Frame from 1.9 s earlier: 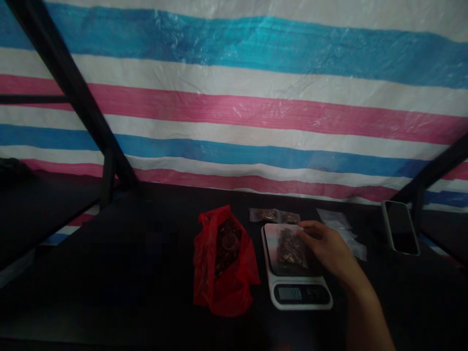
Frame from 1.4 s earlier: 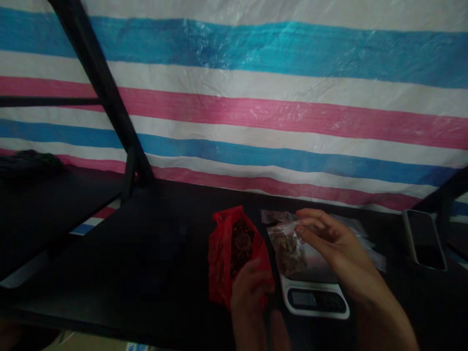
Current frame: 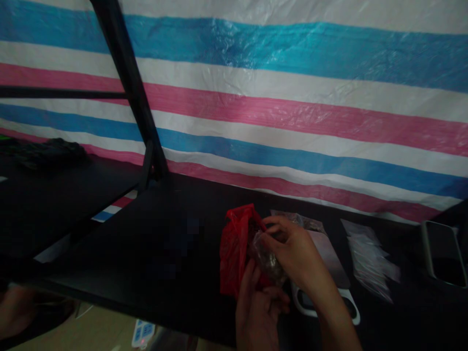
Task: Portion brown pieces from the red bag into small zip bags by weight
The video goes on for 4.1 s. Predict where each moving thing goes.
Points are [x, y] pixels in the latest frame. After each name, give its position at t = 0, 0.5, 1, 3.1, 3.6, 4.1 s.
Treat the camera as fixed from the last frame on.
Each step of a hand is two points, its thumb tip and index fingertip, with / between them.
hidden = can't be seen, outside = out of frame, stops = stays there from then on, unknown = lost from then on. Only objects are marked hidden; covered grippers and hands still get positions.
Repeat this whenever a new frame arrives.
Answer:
small zip bag of brown pieces: [268, 256] [264, 260] [261, 256] [316, 257] stops
left hand: [264, 283]/[251, 254] [276, 294]/[252, 257] [266, 286]/[260, 255] unknown
right hand: [263, 232]/[258, 223] [259, 237]/[252, 227] [259, 235]/[252, 224] [348, 235]/[340, 232] [336, 237]/[330, 233] [322, 234]/[322, 227]

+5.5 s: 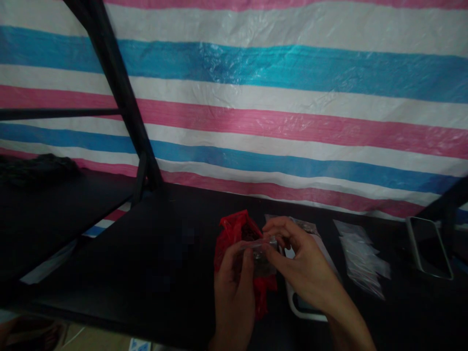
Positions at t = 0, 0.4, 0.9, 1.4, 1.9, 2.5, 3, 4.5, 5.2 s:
small zip bag of brown pieces: [261, 257] [260, 255] [261, 255] [266, 253] [270, 255] [289, 239] [303, 240] [271, 242] [265, 239]
left hand: [251, 246]/[253, 245] [250, 243]/[254, 245] [252, 245]/[254, 247] [255, 241]/[259, 241] [260, 239]/[261, 242] [191, 234]/[201, 226] [171, 244]/[178, 238] [263, 229]/[271, 231] [253, 227]/[254, 239]
right hand: [263, 244]/[260, 230] [263, 243]/[260, 224] [259, 244]/[255, 223] [267, 240]/[267, 222] [270, 242]/[274, 222] [290, 228]/[295, 215] [307, 226]/[313, 212] [279, 230]/[288, 214] [271, 219]/[284, 208]

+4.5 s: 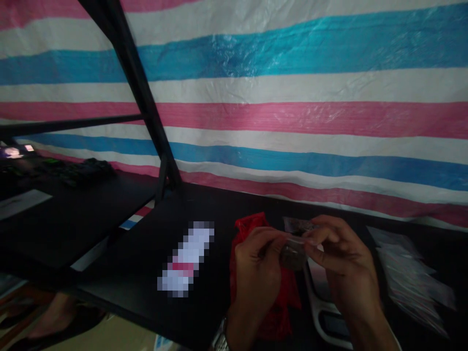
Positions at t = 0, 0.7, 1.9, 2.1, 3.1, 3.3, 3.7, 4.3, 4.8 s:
small zip bag of brown pieces: [293, 253] [286, 250] [350, 236] stops
small clear zip bag: hidden hidden [399, 271] [401, 270] [284, 268] [283, 272] [295, 266] [265, 266] [287, 245]
left hand: [284, 236]/[293, 240] [271, 235]/[274, 248] [253, 219]/[264, 222] [265, 224]/[275, 228] [272, 258]/[291, 232] [270, 258]/[292, 235] [309, 293]/[299, 248] [250, 235]/[260, 229] [283, 268]/[288, 225]
right hand: [303, 240]/[313, 221] [293, 227]/[309, 214] [396, 261]/[396, 260] [405, 252]/[408, 260] [286, 253]/[281, 251] [286, 264]/[276, 236] [297, 252]/[290, 230] [287, 283]/[277, 264] [292, 241]/[289, 252]

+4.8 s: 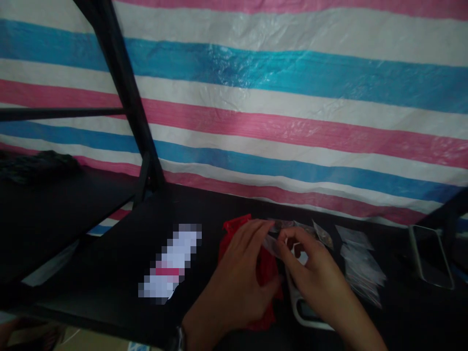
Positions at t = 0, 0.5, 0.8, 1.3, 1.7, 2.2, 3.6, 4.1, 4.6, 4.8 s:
small clear zip bag: [273, 244] [271, 251] [279, 251] [287, 252] [262, 237] [236, 260] [240, 242] [242, 244] [226, 260] [224, 254]
small clear plastic scoop cup: hidden hidden hidden hidden hidden [252, 242] [253, 237] [248, 238] [252, 254] [249, 257]
left hand: [269, 265]/[274, 225] [266, 262]/[277, 232] [282, 268]/[284, 235] [290, 267]/[288, 243] [270, 238]/[268, 231] [245, 261]/[243, 274] [238, 245]/[245, 234] [249, 244]/[249, 231] [237, 256]/[231, 261] [238, 246]/[233, 250]
right hand: [277, 240]/[274, 249] [279, 245]/[280, 246] [280, 247]/[286, 247] [283, 265]/[288, 235] [284, 243]/[282, 227] [262, 250]/[249, 236] [260, 244]/[250, 226] [257, 242]/[239, 233] [271, 263]/[248, 252] [266, 267]/[243, 253]

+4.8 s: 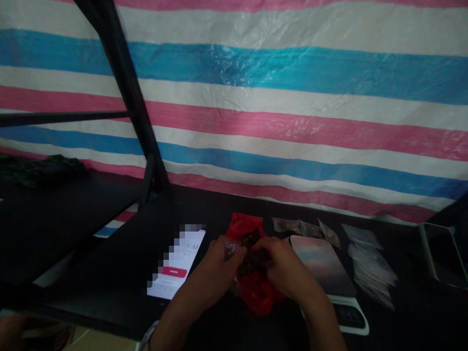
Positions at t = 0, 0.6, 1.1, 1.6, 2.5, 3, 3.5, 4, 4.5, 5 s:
small clear zip bag: [230, 253] [226, 245] [231, 244] [245, 244] [240, 241] [235, 248] [228, 243] [226, 240] [238, 241] [242, 248]
small clear plastic scoop cup: [255, 256] [253, 251] [257, 239] [250, 237] [261, 227] [255, 245] [257, 245] [254, 250] [253, 232] [248, 242]
left hand: [244, 245]/[239, 250] [242, 239]/[238, 244] [238, 244]/[240, 241] [248, 244]/[251, 241] [260, 234]/[251, 224] [242, 250]/[235, 246] [238, 243]/[237, 239] [235, 243]/[233, 236] [241, 241]/[243, 235] [248, 243]/[246, 228]
right hand: [273, 267]/[249, 253] [257, 265]/[236, 247] [265, 249]/[253, 230] [262, 244]/[236, 231] [263, 233]/[252, 214] [269, 251]/[252, 237] [273, 252]/[256, 237] [262, 259]/[248, 243] [259, 243]/[247, 227] [259, 246]/[234, 235]

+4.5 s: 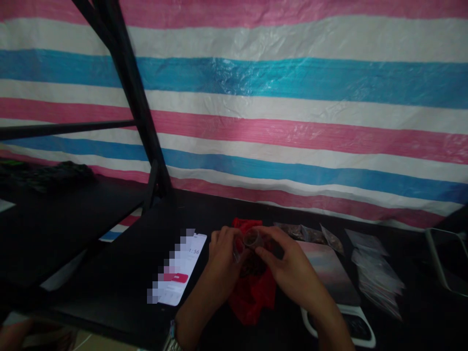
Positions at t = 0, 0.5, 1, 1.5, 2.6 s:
small clear zip bag: [238, 247] [243, 254] [236, 247] [235, 242] [285, 255]
small clear plastic scoop cup: [253, 238] [248, 248] [256, 234] [258, 255] hidden
left hand: [241, 247]/[244, 240] [248, 249]/[247, 234] [247, 245]/[239, 229] [246, 255]/[230, 223] [279, 233]/[277, 241]
right hand: [259, 249]/[247, 232] [260, 251]/[234, 241] [262, 242]/[251, 229] [244, 255]/[239, 252] [298, 233]/[293, 238]

